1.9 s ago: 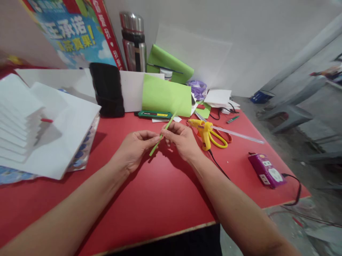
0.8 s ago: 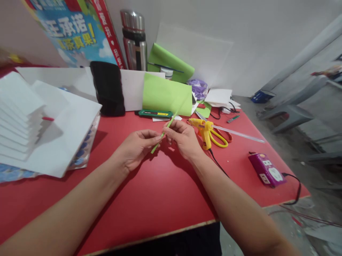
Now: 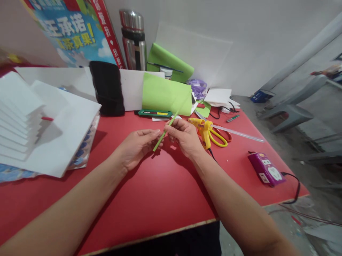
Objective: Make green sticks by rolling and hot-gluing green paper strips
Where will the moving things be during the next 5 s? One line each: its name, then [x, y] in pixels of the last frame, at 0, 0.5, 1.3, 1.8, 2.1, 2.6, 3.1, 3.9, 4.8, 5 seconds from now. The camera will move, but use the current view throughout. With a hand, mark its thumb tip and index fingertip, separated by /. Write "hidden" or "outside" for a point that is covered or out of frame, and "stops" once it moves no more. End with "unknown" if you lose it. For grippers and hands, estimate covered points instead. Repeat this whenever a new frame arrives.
left hand: [164, 132]/[164, 137] [164, 140]/[160, 139] [164, 133]/[160, 140] [155, 129]/[150, 134] [163, 133]/[156, 135] [164, 133]/[158, 135] [166, 134]/[158, 138] [165, 134]/[166, 138] [167, 135]/[161, 138] [166, 136]/[160, 139]

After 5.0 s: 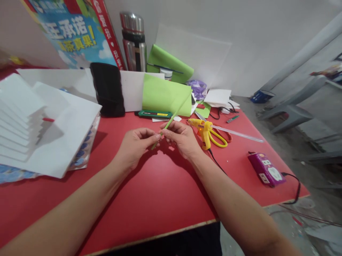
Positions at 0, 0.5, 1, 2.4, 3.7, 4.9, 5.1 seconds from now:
left hand: [166, 137]/[160, 139] [163, 132]/[161, 137] [164, 137]/[160, 139] [161, 134]/[163, 138] [156, 130]/[156, 133] [168, 137]/[162, 130] [169, 139]/[163, 129]
right hand: [161, 131]/[162, 128] [162, 129]/[162, 127] [161, 130]/[162, 128] [163, 128]/[166, 131] [167, 127]/[166, 125] [164, 128]/[165, 125] [160, 131]/[162, 127]

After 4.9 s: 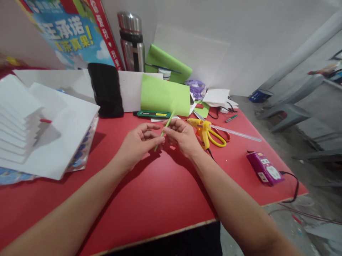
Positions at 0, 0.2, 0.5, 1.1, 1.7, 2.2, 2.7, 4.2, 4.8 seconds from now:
thin rolled green paper stick: [168, 122] [166, 121] [170, 120] [168, 122] [170, 122] [166, 122] [167, 123] [168, 121] [158, 117]
left hand: [167, 137]/[161, 130] [168, 139]/[162, 130] [164, 140]/[161, 127] [167, 140]/[161, 127] [170, 150]/[165, 131] [167, 140]/[162, 127] [166, 139]/[164, 128] [167, 146]/[168, 129] [166, 138]/[158, 125]
right hand: [162, 128]/[164, 125] [159, 132]/[161, 128] [160, 130]/[164, 128] [159, 131]/[162, 132] [164, 126]/[166, 131] [167, 123]/[165, 128] [164, 127]/[165, 129] [154, 136]/[163, 137] [158, 133]/[159, 133]

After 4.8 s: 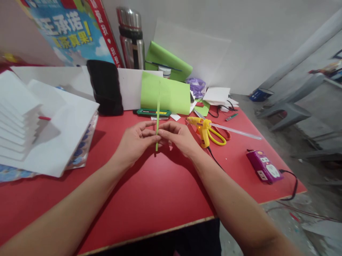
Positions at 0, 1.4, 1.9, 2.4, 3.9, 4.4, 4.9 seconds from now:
thin rolled green paper stick: [158, 115] [128, 90] [122, 88] [120, 88] [161, 129] [163, 137] [163, 149]
left hand: [165, 136]/[158, 123] [145, 116]/[135, 107] [139, 114]/[129, 103] [137, 114]/[128, 103] [164, 138]/[158, 135] [167, 140]/[162, 144] [169, 146]/[166, 149]
right hand: [157, 131]/[159, 131] [153, 134]/[155, 122] [130, 168]/[129, 143] [137, 184]/[155, 147] [174, 113]/[173, 118] [166, 123]/[164, 131] [177, 115]/[173, 124]

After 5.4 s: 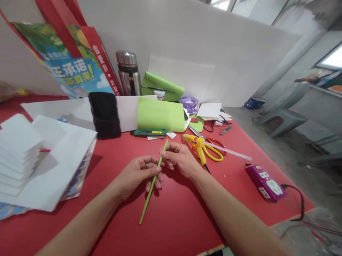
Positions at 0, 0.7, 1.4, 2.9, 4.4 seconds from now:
thin rolled green paper stick: [154, 180] [154, 186] [152, 181] [151, 155] [162, 182]
left hand: [164, 167]/[164, 168] [167, 171]/[165, 169] [161, 163]/[160, 157] [154, 157]/[149, 148] [166, 184]/[166, 177]
right hand: [160, 152]/[163, 154] [166, 142]/[165, 149] [170, 138]/[166, 147] [150, 163]/[156, 175] [175, 140]/[173, 145]

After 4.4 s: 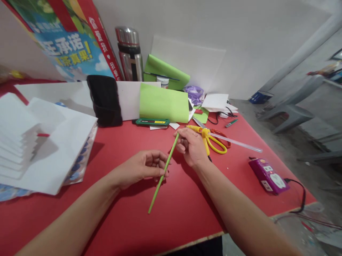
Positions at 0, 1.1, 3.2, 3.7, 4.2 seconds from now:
thin rolled green paper stick: [164, 171] [149, 131] [149, 131] [149, 131] hidden
green paper sheet: [164, 105] [164, 105] hidden [160, 96] [109, 169]
left hand: [169, 173]/[168, 166] [158, 144]/[158, 142] [132, 128]/[144, 130] [132, 127]/[144, 128] unknown
right hand: [178, 130]/[176, 135] [178, 134]/[178, 149] unknown

